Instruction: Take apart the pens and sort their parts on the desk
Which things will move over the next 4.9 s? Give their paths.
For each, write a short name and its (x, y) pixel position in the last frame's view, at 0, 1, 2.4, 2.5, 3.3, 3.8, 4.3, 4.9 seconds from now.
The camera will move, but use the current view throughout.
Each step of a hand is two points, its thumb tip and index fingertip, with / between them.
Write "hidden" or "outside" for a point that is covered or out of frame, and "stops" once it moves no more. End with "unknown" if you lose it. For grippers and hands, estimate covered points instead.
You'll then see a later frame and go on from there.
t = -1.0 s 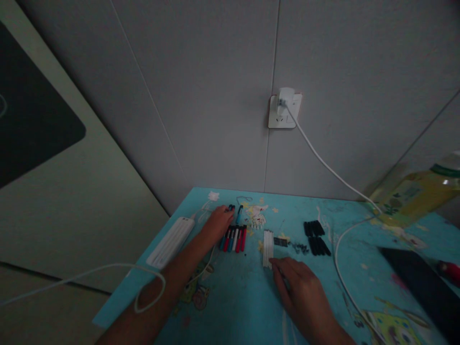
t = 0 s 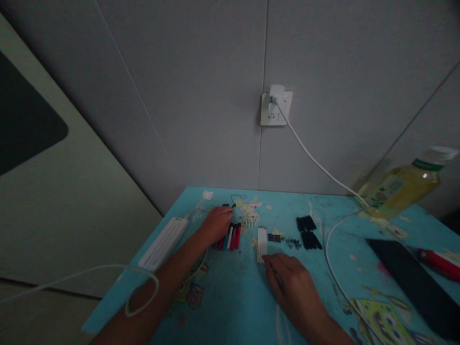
red pen barrel with black clip: (238, 237) (239, 236) (250, 267) (253, 273) hidden hidden (252, 261) hidden
left hand: (231, 218)/(238, 215) (235, 241)/(235, 244) (249, 265)/(247, 264) (252, 270)/(249, 269) (253, 272)/(263, 264) (253, 271)/(260, 267) (254, 260)/(255, 271) (253, 257)/(254, 268)
right hand: (271, 266)/(261, 262) (270, 268)/(262, 263) (270, 265)/(264, 263) (269, 266)/(265, 267) (271, 243)/(266, 241) (261, 220)/(257, 220) (254, 258)/(248, 254) (257, 260)/(247, 250)

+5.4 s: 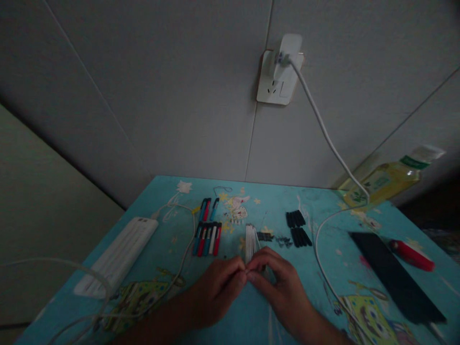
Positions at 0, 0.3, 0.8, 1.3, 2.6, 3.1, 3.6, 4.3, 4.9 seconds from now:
white ink refill: hidden hidden (254, 247) (254, 247) (264, 254) (252, 261) (249, 273) stops
left hand: (246, 276)/(241, 290) (251, 280)/(249, 289) (241, 264)/(240, 278) (231, 281)/(227, 291) (247, 275)/(250, 283) (247, 274)/(249, 284) (251, 284)/(251, 293) (250, 279)/(250, 293) (250, 281)/(246, 299)
right hand: (248, 272)/(247, 274) (255, 281)/(248, 276) (259, 268)/(249, 254) (266, 256)/(266, 261) (262, 263)/(256, 264) (257, 272)/(254, 252) (257, 271)/(254, 275) (254, 270)/(253, 276) (254, 273)/(255, 283)

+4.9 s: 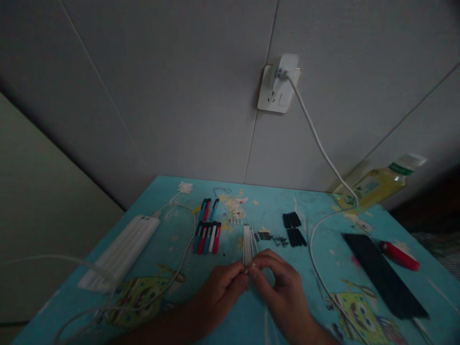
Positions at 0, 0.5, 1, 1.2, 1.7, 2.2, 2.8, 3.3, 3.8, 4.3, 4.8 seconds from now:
white ink refill: (248, 269) (249, 272) (250, 271) (250, 270) (250, 274) (249, 271) (238, 252) (231, 244) (239, 249) (242, 253) (242, 257)
black pen grip section: hidden hidden hidden hidden hidden hidden (302, 238) (300, 234) (264, 248) (275, 237) (273, 244)
left hand: (248, 276)/(244, 293) (250, 280)/(247, 295) (251, 281)/(250, 297) (251, 281)/(248, 298) (254, 284)/(246, 299) (246, 277)/(241, 294) (236, 260)/(238, 274) (234, 252)/(234, 273) (239, 253)/(242, 260) (238, 258)/(238, 266) (239, 262)/(238, 270)
right hand: (252, 268)/(253, 277) (251, 274)/(248, 280) (256, 270)/(255, 274) (254, 269)/(254, 276) (253, 278)/(249, 282) (251, 276)/(248, 279) (307, 237)/(305, 240) (308, 239)/(307, 243) (275, 251)/(271, 244) (287, 242)/(285, 235) (274, 245)/(272, 244)

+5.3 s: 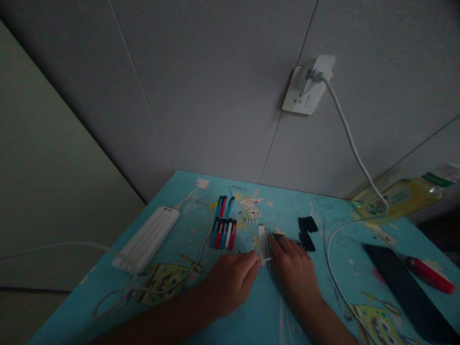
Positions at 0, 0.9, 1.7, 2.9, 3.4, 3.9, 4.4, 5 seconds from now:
white ink refill: (264, 260) (266, 262) (259, 250) (261, 250) (260, 252) (263, 261) (262, 256) (261, 257)
left hand: (259, 264)/(258, 273) (259, 266)/(258, 275) (255, 255)/(254, 259) (254, 256)/(253, 259) (255, 258)/(254, 260) (259, 265)/(257, 266) stops
right hand: (278, 252)/(270, 242) (278, 245)/(277, 247) (279, 247)/(276, 246) (280, 257)/(275, 253) (280, 258)/(274, 256) (272, 267)/(266, 263) (282, 252)/(281, 245) (277, 256)/(274, 251)

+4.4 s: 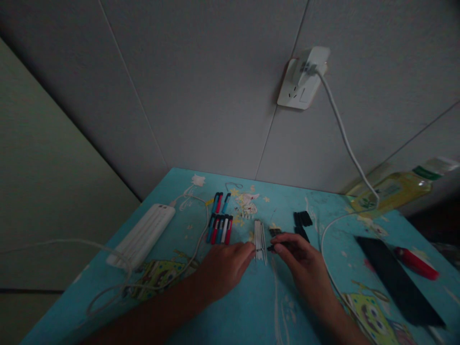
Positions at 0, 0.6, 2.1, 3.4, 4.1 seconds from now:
black pen grip section: (273, 248) (274, 249) (259, 257) stops
right hand: (277, 246)/(276, 239) (272, 250)/(270, 245) (263, 265)/(261, 255) (275, 244)/(272, 241) (277, 245)/(277, 248)

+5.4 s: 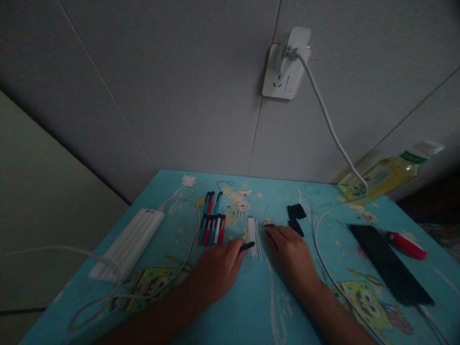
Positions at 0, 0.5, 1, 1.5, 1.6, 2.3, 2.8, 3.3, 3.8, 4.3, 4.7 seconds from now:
red pen barrel with black clip: hidden (238, 234) (228, 264) (235, 254) (236, 251) (232, 247) (227, 251) (231, 264) (235, 232) (232, 232) (236, 237)
black pen grip section: (248, 246) (242, 220) (255, 242) (263, 240) (263, 242) (259, 245) (256, 253) (260, 269) (256, 249) (252, 254) (253, 259)
small metallic pen tip: hidden (282, 231) (280, 232) (276, 236) (277, 235) (269, 245) (265, 255) hidden hidden hidden hidden
left hand: (244, 254)/(245, 248) (240, 238)/(240, 224) (234, 237)/(248, 251) (228, 236)/(255, 241) (230, 240)/(254, 242) (232, 233)/(250, 246) (232, 237)/(247, 260) (237, 253)/(255, 272) (235, 231)/(238, 237) stops
right hand: (271, 237)/(266, 231) (286, 237)/(283, 234) (284, 234)/(281, 236) (281, 235)/(279, 236) (282, 235)/(280, 235) (271, 247)/(268, 244) (263, 257)/(255, 263) (266, 263)/(266, 287) (262, 259)/(259, 261) (258, 265)/(260, 274) (260, 265)/(260, 288)

